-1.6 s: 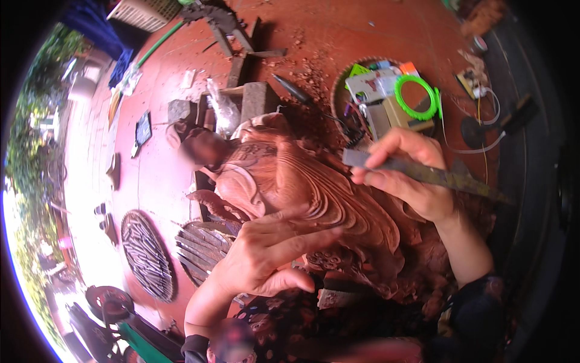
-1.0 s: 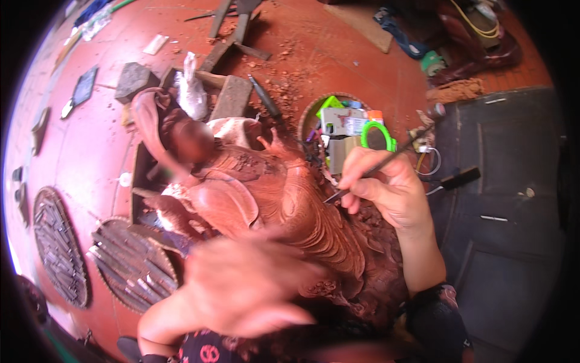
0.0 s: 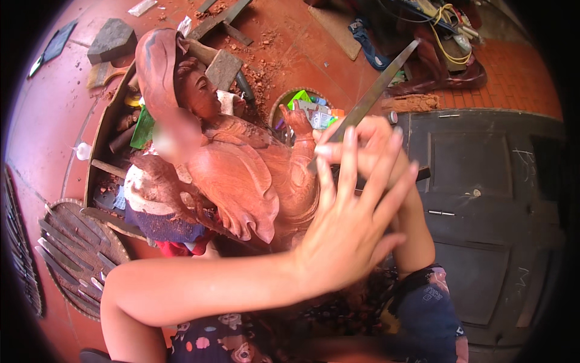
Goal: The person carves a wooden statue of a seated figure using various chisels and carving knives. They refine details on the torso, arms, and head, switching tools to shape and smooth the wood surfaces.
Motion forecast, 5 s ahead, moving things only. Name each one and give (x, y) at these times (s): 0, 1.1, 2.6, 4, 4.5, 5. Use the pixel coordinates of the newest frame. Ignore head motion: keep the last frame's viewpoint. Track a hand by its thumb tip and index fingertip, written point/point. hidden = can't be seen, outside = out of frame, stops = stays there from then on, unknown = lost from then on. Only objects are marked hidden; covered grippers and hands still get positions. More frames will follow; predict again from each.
long flat steel chisel with tapered tail: (365, 103) (369, 124) outside (111, 299) hidden hidden
left hand: (396, 237)/(413, 168) (388, 247)/(408, 183) (256, 270)/(239, 254) (109, 289)/(109, 290) (135, 289)/(130, 298) (115, 296)/(113, 303)
right hand: (321, 147)/(320, 145) (322, 153)/(321, 149) (238, 346)/(239, 303) (320, 191)/(309, 131) (313, 189)/(306, 136) (299, 207)/(296, 143)

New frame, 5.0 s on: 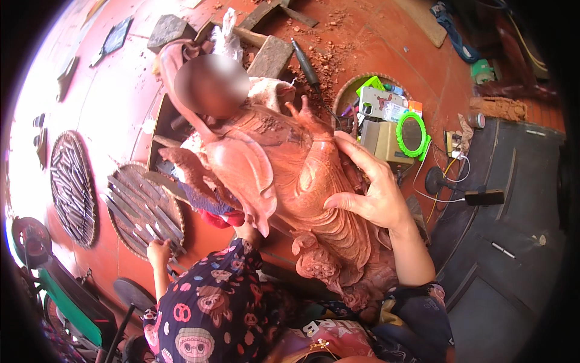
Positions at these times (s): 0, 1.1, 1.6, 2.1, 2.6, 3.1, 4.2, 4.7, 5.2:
long thin greenish steel scraper blade: hidden hidden hidden (162, 248) (161, 53) (526, 92) (359, 205) (354, 207) (351, 206)
left hand: (168, 240)/(165, 246) (171, 239)/(169, 244) (158, 243)/(158, 246) (161, 238)/(163, 243) (263, 181)/(226, 115) (119, 167)/(147, 151) (321, 279)/(345, 223) (313, 280)/(347, 227) (307, 283)/(344, 227)
right hand: (324, 206)/(335, 139) (327, 202)/(339, 133) (342, 171)/(347, 121) (385, 152)/(401, 98) (82, 158)/(118, 149) unknown

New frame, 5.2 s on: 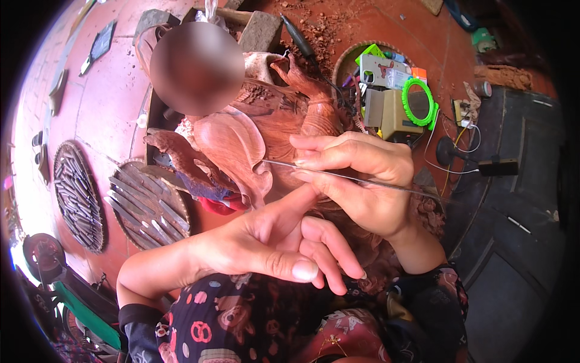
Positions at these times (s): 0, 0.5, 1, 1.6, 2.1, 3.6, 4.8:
long thin greenish steel scraper blade: (358, 180) (363, 202) (358, 199) (355, 195) (357, 195) (173, 235) hidden
left hand: (309, 275)/(351, 205) (304, 278)/(344, 215) (301, 276)/(342, 198) (299, 290)/(344, 210) (294, 292)/(345, 209) (177, 226)/(176, 233) (186, 222)/(180, 220)
right hand: (317, 176)/(305, 163) (313, 190)/(301, 178) (310, 187)/(300, 175) (311, 186)/(303, 173) (315, 190)/(307, 177) (366, 179)/(357, 168) (370, 173)/(364, 169)

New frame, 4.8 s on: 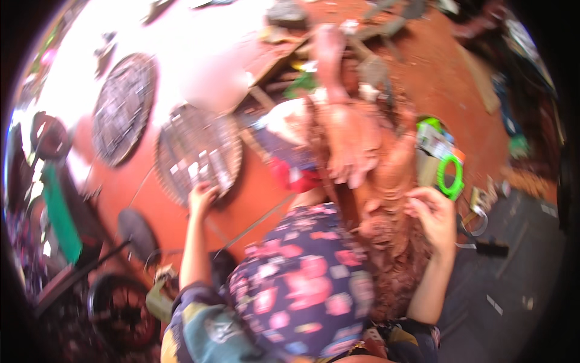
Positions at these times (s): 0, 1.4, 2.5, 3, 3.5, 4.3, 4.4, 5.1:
dark narrow carving knife: (205, 189) (260, 154) (305, 155) (298, 133) (292, 149) (288, 156) (295, 160) (298, 147)
left hand: (214, 188)/(208, 184) (363, 159)/(362, 121) (361, 176)/(339, 143) (360, 164)/(340, 118) (356, 170)/(335, 119) (363, 176)/(348, 119) (366, 179)/(355, 127) (347, 168)/(335, 116)
right hand: (410, 199)/(407, 195) (257, 169)/(277, 159) (251, 157)/(273, 159) (260, 110)/(279, 137) (244, 158)/(269, 155) (243, 217)/(276, 160) (247, 212)/(278, 168) (245, 166)/(275, 154)

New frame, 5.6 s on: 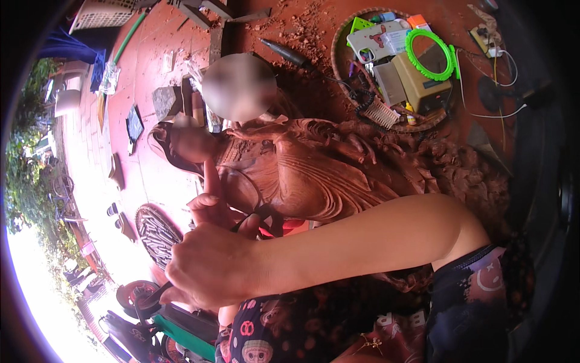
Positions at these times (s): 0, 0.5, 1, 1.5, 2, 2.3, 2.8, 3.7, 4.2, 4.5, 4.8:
dark narrow carving knife: (207, 252) (209, 259) (222, 273) (104, 208) (215, 272) (247, 264) hidden hidden hidden hidden hidden
wide dark curved carving blade: hidden hidden hidden hidden hidden hidden hidden (228, 238) (324, 242) (321, 161) (298, 162)
left hand: (273, 210)/(220, 186) (271, 212)/(217, 189) (289, 225)/(228, 201) (212, 217)/(221, 215) (191, 271)/(195, 265) (240, 260)/(240, 257) (262, 239)/(260, 242) (228, 221)/(232, 224) (276, 247)/(259, 232) (327, 268)/(293, 221) (345, 278)/(302, 219)
right hand: (169, 299)/(194, 277) (186, 312)/(205, 286) (203, 320)/(217, 291) (103, 236)/(97, 193) (328, 198)/(311, 165) (332, 204)/(309, 188) (343, 184)/(316, 177) (346, 178)/(318, 171) (263, 285)/(233, 249) (285, 207)/(275, 189) (275, 201)/(262, 192)

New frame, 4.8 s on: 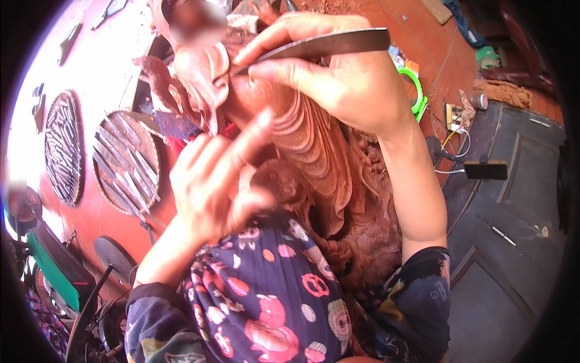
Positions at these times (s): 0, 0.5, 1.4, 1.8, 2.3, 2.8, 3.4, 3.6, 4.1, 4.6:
wide dark curved carving blade: (315, 46) (314, 36) (296, 52) (298, 58) (303, 43) (306, 35) (314, 48) (313, 44) (325, 54) (303, 43)
left hand: (281, 204)/(262, 114) (365, 192)/(391, 114) (340, 183)/(358, 92) (340, 197)/(350, 92) (347, 179)/(346, 68) (357, 166)/(349, 55) (355, 180)/(370, 77) (356, 170)/(368, 68) (370, 210)/(413, 108) (362, 181)/(382, 71)
right hand: (261, 70)/(251, 56) (274, 61)/(276, 50) (264, 78)/(264, 63) (268, 84)/(258, 69) (265, 69)/(262, 63) (270, 65)/(270, 59) (275, 66)/(272, 60) (272, 66)/(270, 57) (312, 73)/(307, 57) (279, 70)/(274, 64)

